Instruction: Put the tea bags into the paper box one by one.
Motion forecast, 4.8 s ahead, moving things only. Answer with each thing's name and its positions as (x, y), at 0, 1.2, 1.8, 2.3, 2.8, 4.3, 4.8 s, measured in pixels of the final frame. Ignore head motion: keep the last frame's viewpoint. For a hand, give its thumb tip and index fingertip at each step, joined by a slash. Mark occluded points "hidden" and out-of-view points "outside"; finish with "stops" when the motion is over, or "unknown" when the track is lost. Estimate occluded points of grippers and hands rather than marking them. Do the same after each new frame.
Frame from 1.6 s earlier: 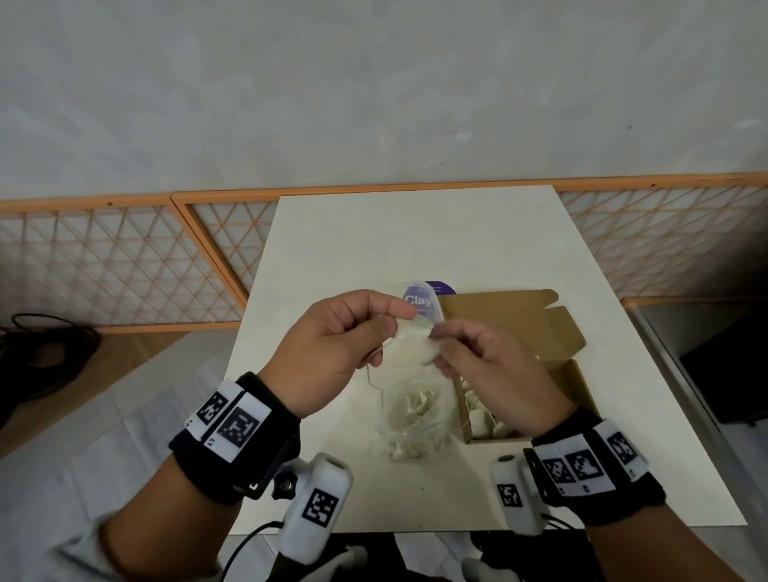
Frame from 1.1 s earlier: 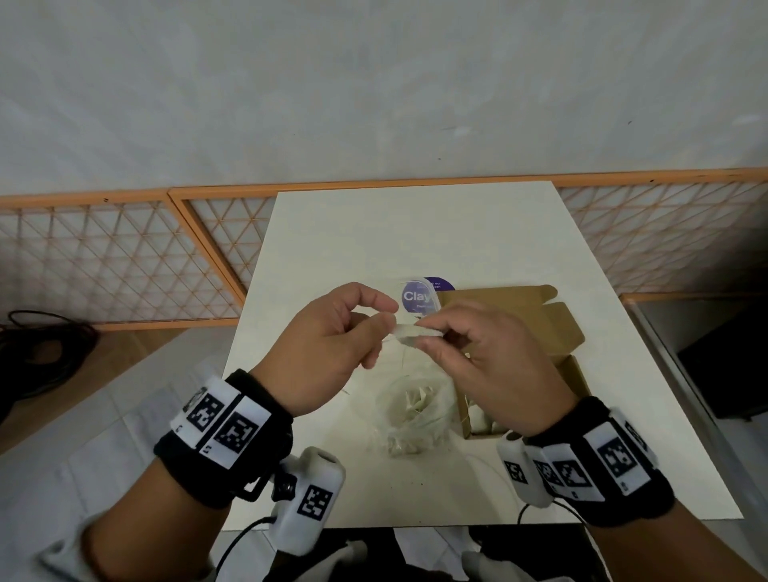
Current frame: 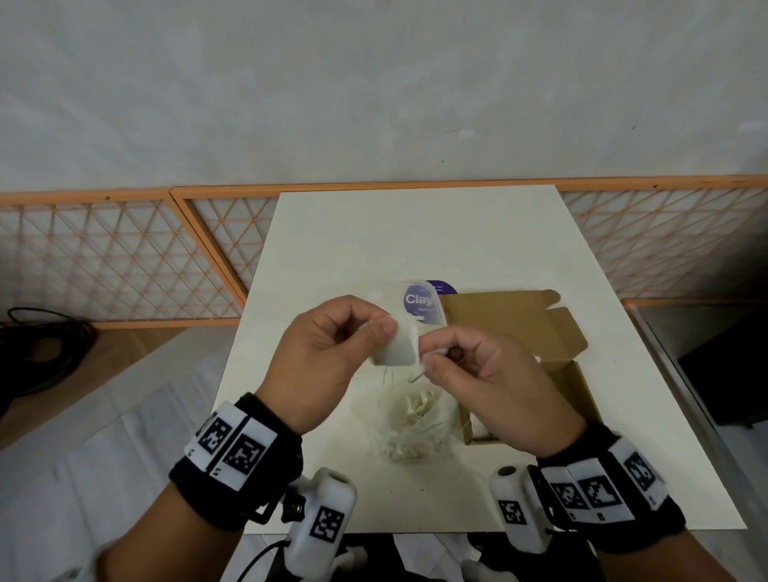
white tea bags: (397, 343) (383, 344) (371, 376) (391, 388) (428, 389) (376, 375) (373, 381)
left hand: (384, 325)/(387, 331) (370, 328)/(374, 338) (363, 358)/(365, 369) (379, 365)/(381, 381) (411, 371)/(416, 377) (367, 353)/(376, 349) (362, 358)/(371, 359)
right hand: (430, 359)/(420, 355) (422, 332)/(420, 329) (421, 395)/(419, 396) (451, 337)/(445, 349) (437, 358)/(431, 373) (422, 408)/(418, 410) (415, 394)/(421, 394)

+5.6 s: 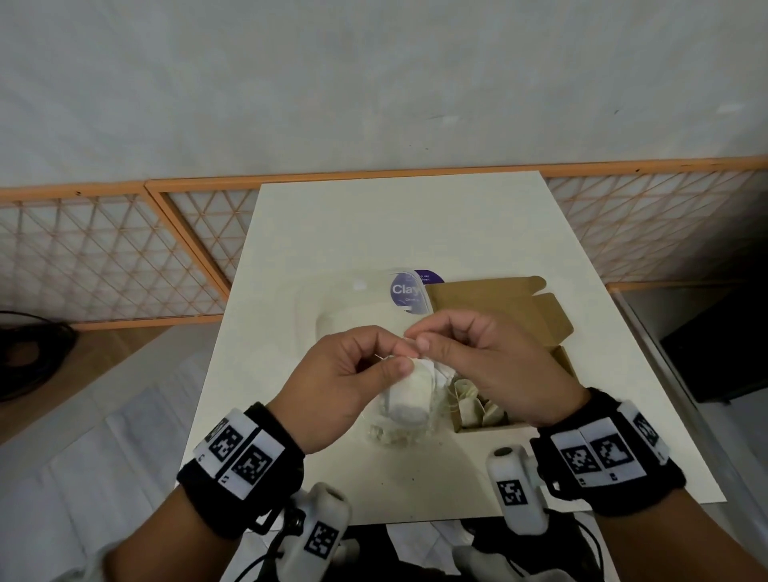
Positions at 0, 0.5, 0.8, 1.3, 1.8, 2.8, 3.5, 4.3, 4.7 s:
white tea bags: (412, 391) (385, 378) (366, 362) (368, 356) (390, 373) (442, 396) (443, 383) (541, 369) (535, 357)
left hand: (408, 360)/(412, 359) (370, 356)/(384, 349) (353, 338)/(367, 331) (353, 335)/(367, 325) (379, 358)/(385, 359) (427, 372)/(434, 372) (450, 365)/(443, 362) (390, 399)/(387, 402) (403, 429)/(397, 423)
right hand: (424, 340)/(410, 337) (418, 342)/(400, 337) (441, 339)/(427, 361) (455, 333)/(447, 333) (428, 322)/(434, 347) (453, 337)/(459, 363) (441, 378)/(454, 396) (544, 361)/(542, 360) (540, 349)/(547, 347)

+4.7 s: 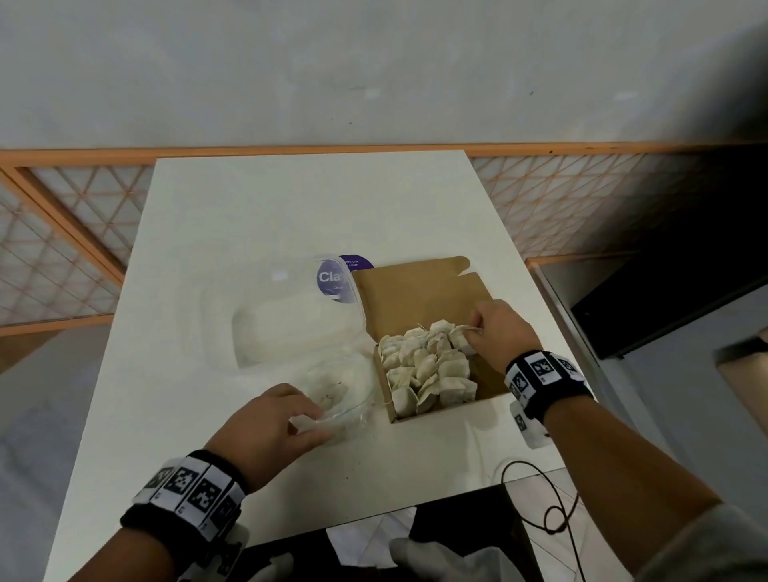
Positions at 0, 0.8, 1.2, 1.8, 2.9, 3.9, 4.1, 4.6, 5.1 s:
white tea bag: hidden hidden (320, 394) (307, 364) (248, 382) (345, 396) (346, 398) (323, 384) (335, 394)
left hand: (331, 431)/(324, 426) (310, 442)/(309, 448) (301, 429)/(295, 441) (313, 386)/(298, 394) (266, 370)/(283, 350) (348, 379)/(339, 385) (347, 382)/(340, 386) (319, 366)/(316, 375) (307, 349)/(286, 346)
right hand: (468, 331)/(474, 330) (321, 412)/(318, 401) (324, 387)/(345, 399) (334, 355)/(345, 378) (337, 329)/(330, 357) (352, 265)/(344, 287) (364, 269)/(359, 288) (353, 344)/(346, 329) (345, 366)/(356, 371)

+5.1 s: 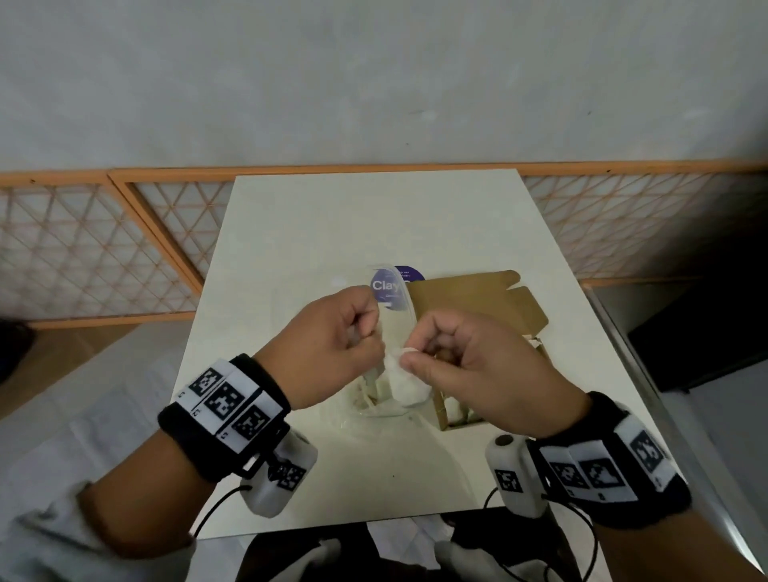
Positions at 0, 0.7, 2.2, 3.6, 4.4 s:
white tea bag: (406, 378) (398, 315) (524, 356) (530, 365) (530, 365)
white tea bag: hidden hidden hidden (413, 361) (377, 352)
left hand: (373, 343)/(358, 338) (386, 286)/(388, 281) (370, 413)/(373, 409) (367, 413)/(363, 417) (378, 355)/(376, 350)
right hand: (409, 359)/(419, 364) (405, 293)/(414, 292) (528, 351)/(532, 351) (412, 348)/(418, 358) (395, 359)/(397, 366)

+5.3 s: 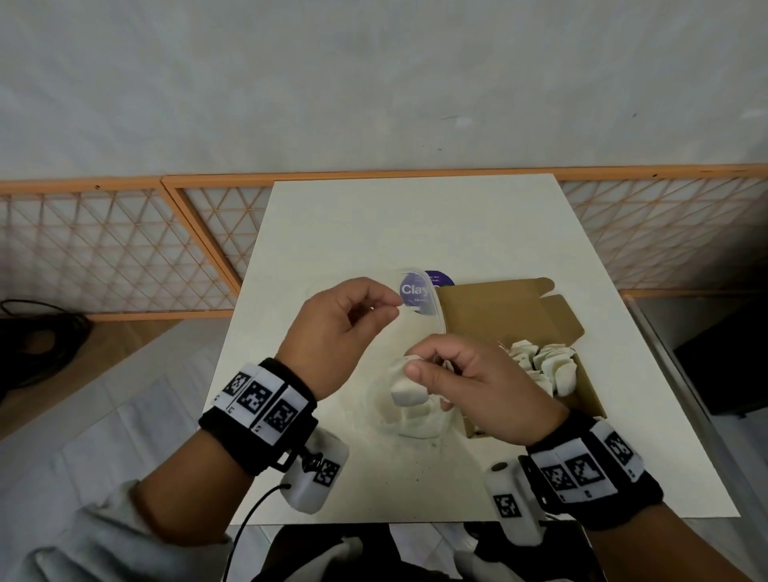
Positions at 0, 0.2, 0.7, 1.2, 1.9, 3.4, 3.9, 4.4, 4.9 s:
white tea bag: (408, 383) (405, 351) (405, 342) (408, 383) (390, 348) (450, 393) (454, 405) (446, 384) (518, 352)
left hand: (391, 311)/(398, 306) (393, 334)/(405, 329) (402, 325)/(405, 328) (413, 356)/(414, 359) (382, 333)/(384, 335) (457, 376)/(459, 378) (460, 392)/(463, 392) (455, 356)/(455, 355) (466, 357)/(464, 354)
right hand: (413, 365)/(409, 373) (419, 348)/(409, 355) (423, 343)/(413, 337) (437, 333)/(428, 315) (467, 296)/(447, 296) (520, 257)/(512, 258) (455, 342)/(445, 351) (474, 343)/(461, 361) (524, 352)/(516, 352)

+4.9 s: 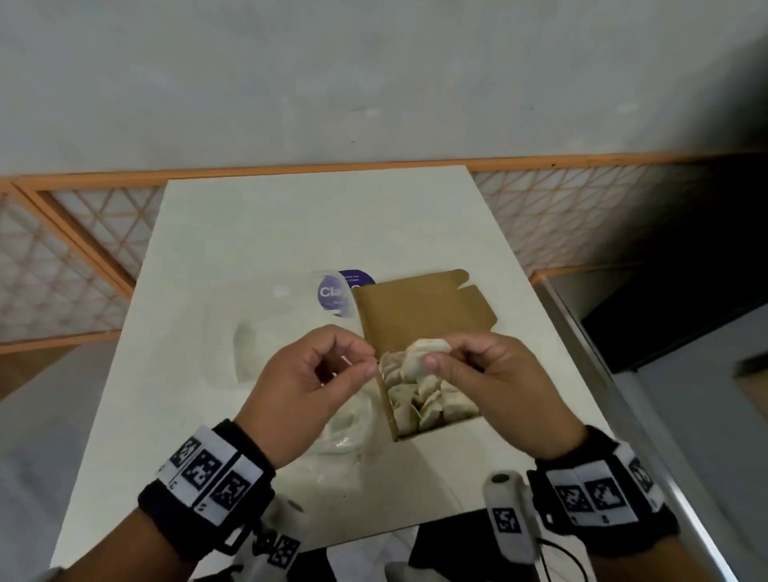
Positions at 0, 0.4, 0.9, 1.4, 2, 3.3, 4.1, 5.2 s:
white tea bag: (424, 358) (508, 378) (478, 370) hidden hidden hidden hidden hidden
white tea bag: hidden hidden hidden (338, 419) (313, 376) (480, 370) (477, 385) (487, 394)
left hand: (372, 369)/(368, 366) (321, 412)/(330, 411) (343, 434)/(341, 424) (335, 418)/(328, 413) (304, 375)/(306, 372) (295, 430)/(294, 417) stops
right hand: (429, 357)/(422, 357) (513, 374)/(518, 389) (482, 363)/(489, 375) (424, 358)/(427, 352) (327, 380)/(332, 387) (491, 381)/(489, 383) (479, 393)/(484, 389) (485, 363)/(476, 362)

